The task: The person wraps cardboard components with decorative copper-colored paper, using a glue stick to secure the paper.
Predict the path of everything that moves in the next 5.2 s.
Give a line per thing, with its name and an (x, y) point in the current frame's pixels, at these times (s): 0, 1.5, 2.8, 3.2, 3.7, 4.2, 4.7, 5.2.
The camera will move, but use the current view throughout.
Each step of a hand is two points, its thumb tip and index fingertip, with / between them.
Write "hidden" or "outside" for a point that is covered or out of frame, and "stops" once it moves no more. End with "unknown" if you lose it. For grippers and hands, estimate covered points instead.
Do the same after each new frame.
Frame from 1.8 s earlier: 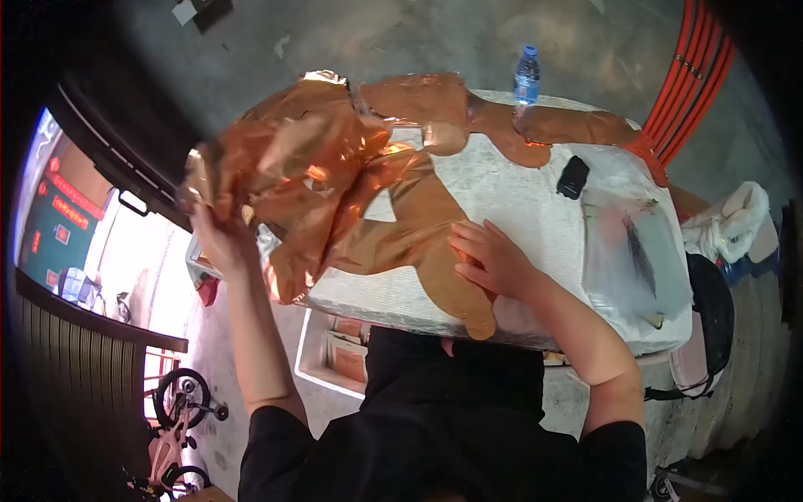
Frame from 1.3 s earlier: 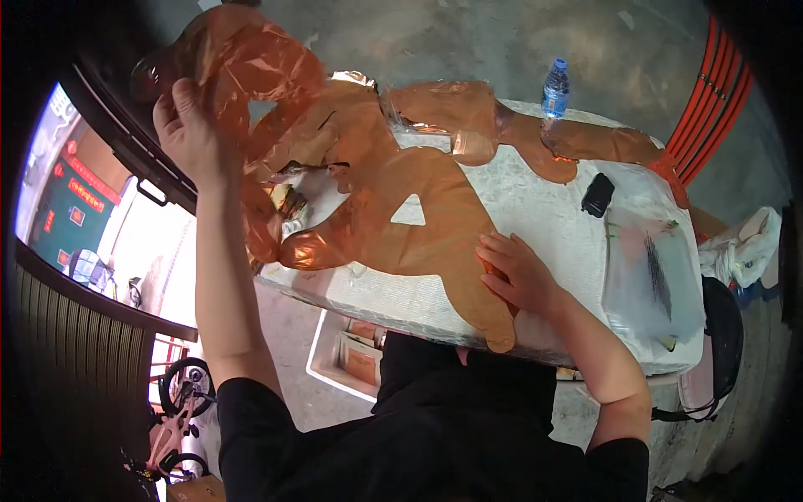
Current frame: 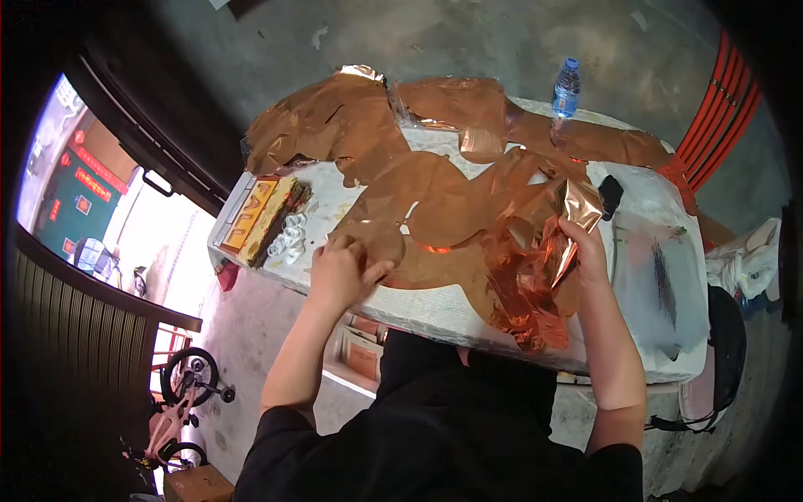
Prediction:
copper foil letter A balloon: (420, 245) (378, 215) (420, 197) (426, 206) stops
copper foil letter A balloon: (533, 220) (523, 211) (328, 112) (328, 124) (322, 125) stops
left hand: (387, 267)/(365, 252) (463, 179)/(472, 161) (333, 153)/(339, 123) (365, 185)/(367, 163) (384, 178)/(381, 168) (385, 176)/(381, 164) (385, 176)/(379, 158) (377, 171)/(374, 156)
right hand: (561, 222)/(558, 202) (561, 233)/(553, 205) (497, 300)/(485, 271) (508, 286)/(507, 279) (512, 285)/(506, 273) stops

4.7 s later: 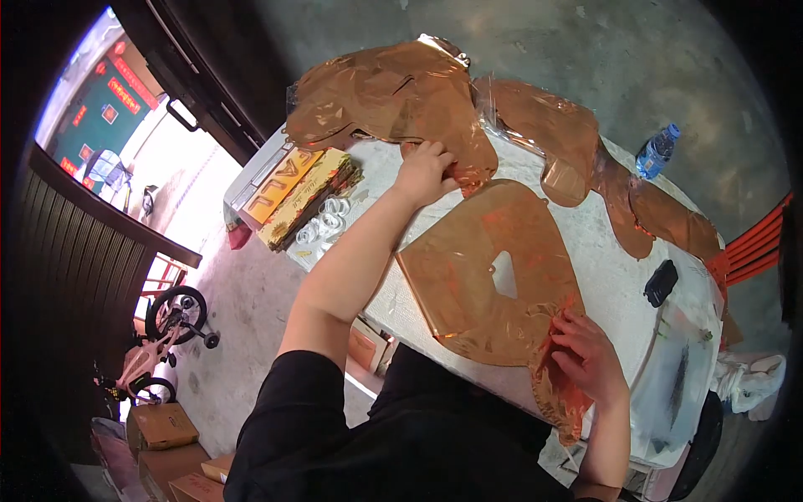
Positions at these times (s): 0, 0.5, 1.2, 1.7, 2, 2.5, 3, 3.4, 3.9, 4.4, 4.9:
copper foil letter A balloon: (501, 245) (501, 244) (503, 243) (505, 244) (510, 244) (509, 242) (513, 244) (514, 243) (517, 246) (515, 250) (513, 277)
left hand: (453, 182)/(453, 159) (446, 174)/(448, 156) (451, 175)/(451, 159) (447, 155)/(442, 154) (452, 164)/(447, 155) (450, 179)/(455, 161) (459, 178)/(459, 162) (455, 174)/(455, 164) (454, 161)/(444, 157) (443, 181)/(448, 144) (428, 309)/(444, 292)
right hand: (557, 359)/(556, 340) (557, 359)/(558, 340) (556, 360)/(556, 336) (556, 358)/(556, 336) (555, 358)/(556, 337) (555, 358)/(556, 334) (555, 357)/(555, 334) (556, 355)/(555, 334) (555, 355)/(556, 334) (558, 353)/(559, 341) (547, 339)/(553, 297)

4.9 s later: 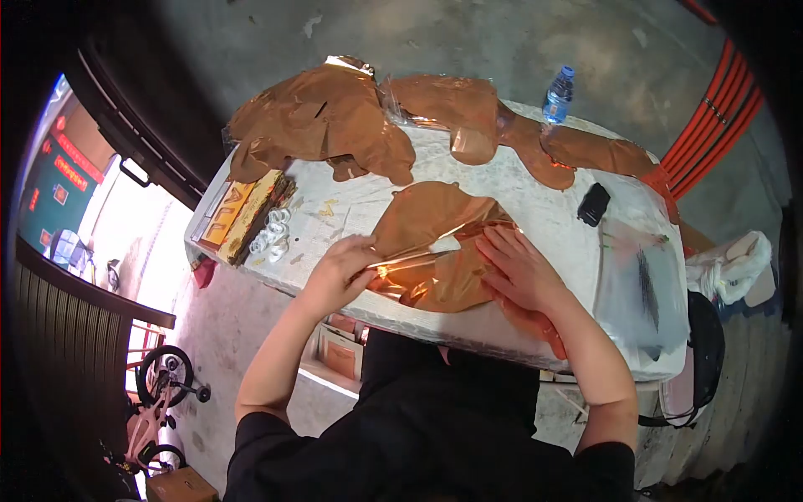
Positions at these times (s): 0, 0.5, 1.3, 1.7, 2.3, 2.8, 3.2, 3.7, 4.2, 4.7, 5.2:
copper foil letter A balloon: (439, 232) (451, 232) (456, 250) (458, 246) (455, 241) (455, 251) (454, 240) (443, 238) stops
copper foil letter F balloon: (452, 105) (452, 105) (452, 105) (452, 105) (452, 105) (452, 105) (452, 105) (445, 97) (445, 100) (445, 100) (510, 84)
left hand: (370, 277)/(379, 257) (309, 276)/(310, 267) (391, 289)/(395, 261) (388, 285)/(396, 260) (387, 286)/(394, 259) (423, 233)/(425, 217) (439, 201)/(446, 184) stops
right hand: (489, 277)/(481, 239) (496, 269)/(493, 236) (496, 269)/(491, 233) (493, 269)/(491, 232) (496, 267)/(492, 231) (498, 283)/(497, 239) (475, 196)/(471, 167) (457, 125)/(462, 111) (471, 100)/(474, 101) (451, 109)/(460, 111) (501, 42)/(500, 41)

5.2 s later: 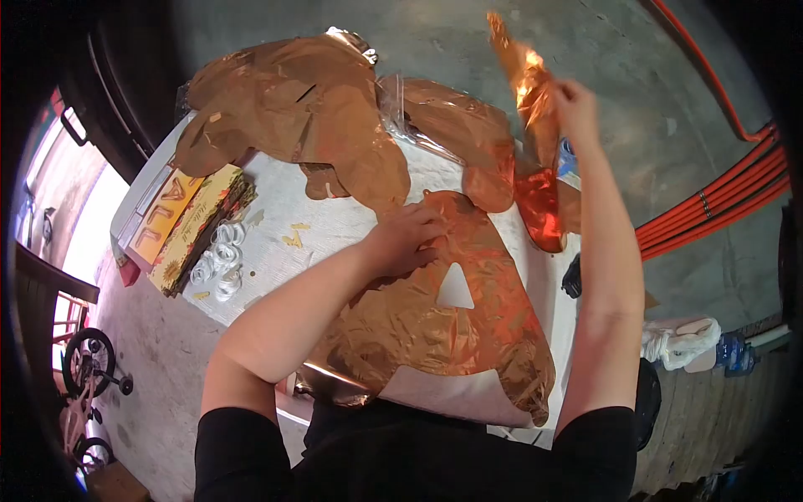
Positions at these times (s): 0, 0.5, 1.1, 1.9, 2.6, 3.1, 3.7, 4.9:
copper foil letter A balloon: (439, 304) (450, 310) (448, 318) (367, 336) stops
copper foil letter F balloon: (537, 132) (564, 138) (541, 151) (453, 296) (462, 307) (461, 308) (465, 307) (454, 303)
left hand: (432, 253)/(439, 235) (433, 253)/(442, 235) (435, 250)/(449, 227) (426, 257)/(435, 235) (426, 259)/(439, 228) (425, 255)/(434, 225) (426, 258)/(434, 227) (431, 303)/(444, 257)
right hand: (550, 87)/(548, 85) (596, 92)/(597, 91) (543, 198)/(540, 184) (436, 316)/(451, 273) (437, 340)/(435, 289) (435, 344)/(434, 291) (455, 318)/(461, 271) (448, 314)/(471, 258)

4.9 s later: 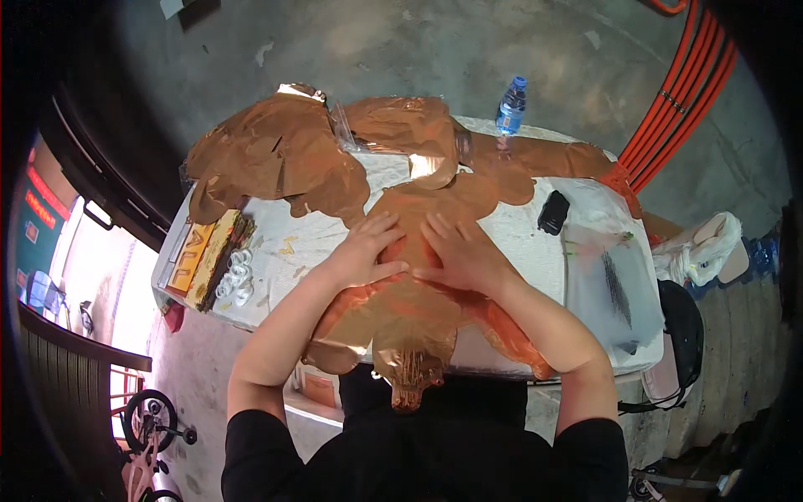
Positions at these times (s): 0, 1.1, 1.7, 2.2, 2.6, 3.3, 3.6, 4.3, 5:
copper foil letter A balloon: (351, 316) (347, 314) (338, 311) (484, 297) (473, 307) (479, 289) (476, 291) (351, 311) (362, 319)
left hand: (401, 269)/(402, 228) (385, 268)/(389, 243) (357, 271)/(359, 239) (414, 259)/(418, 225) (421, 264)/(433, 233) (431, 268)/(435, 234) (436, 277)/(437, 235) (361, 254)/(348, 244) (408, 293)/(407, 285)
right hand: (418, 274)/(427, 223) (449, 278)/(448, 248) (475, 289)/(472, 252) (489, 266)/(497, 249) (460, 251)/(468, 247) (509, 273)/(508, 240) (470, 260)/(458, 236) (423, 269)/(419, 256) (420, 282)/(421, 271)

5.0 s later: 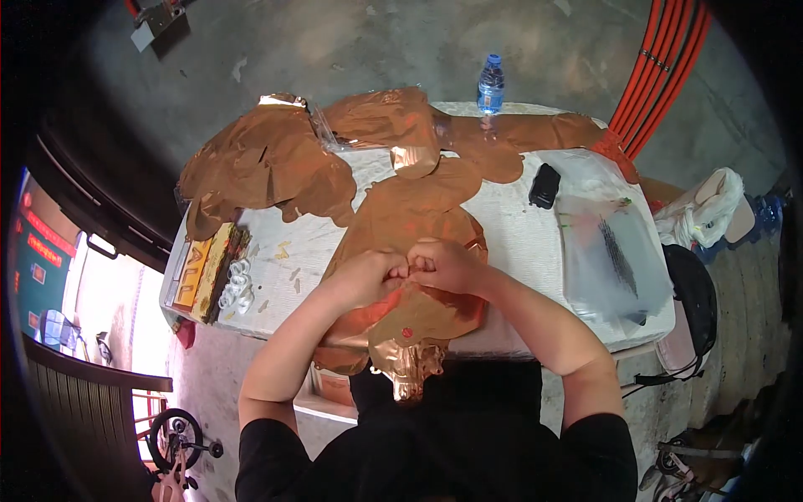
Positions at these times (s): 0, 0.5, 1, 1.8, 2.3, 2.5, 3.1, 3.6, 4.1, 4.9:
copper foil letter A balloon: (358, 314) (358, 305) (348, 314) (354, 315) (479, 283) (476, 292) (344, 299) stops
left hand: (400, 283)/(398, 275) (401, 230)/(399, 233) (395, 257)/(396, 228) (413, 251)/(413, 224) (414, 254)/(414, 227) (417, 261)/(417, 232) (367, 208)/(357, 201) (375, 195)/(362, 198) (372, 231)/(368, 211) (366, 277)/(361, 238)
right hand: (411, 271)/(411, 260) (421, 222)/(422, 227) (428, 248)/(422, 231) (425, 258)/(428, 245) (484, 267)/(503, 279) (464, 275)/(474, 261) (441, 292)/(434, 246) (438, 281)/(433, 236) (437, 276)/(432, 230) (444, 278)/(435, 232)

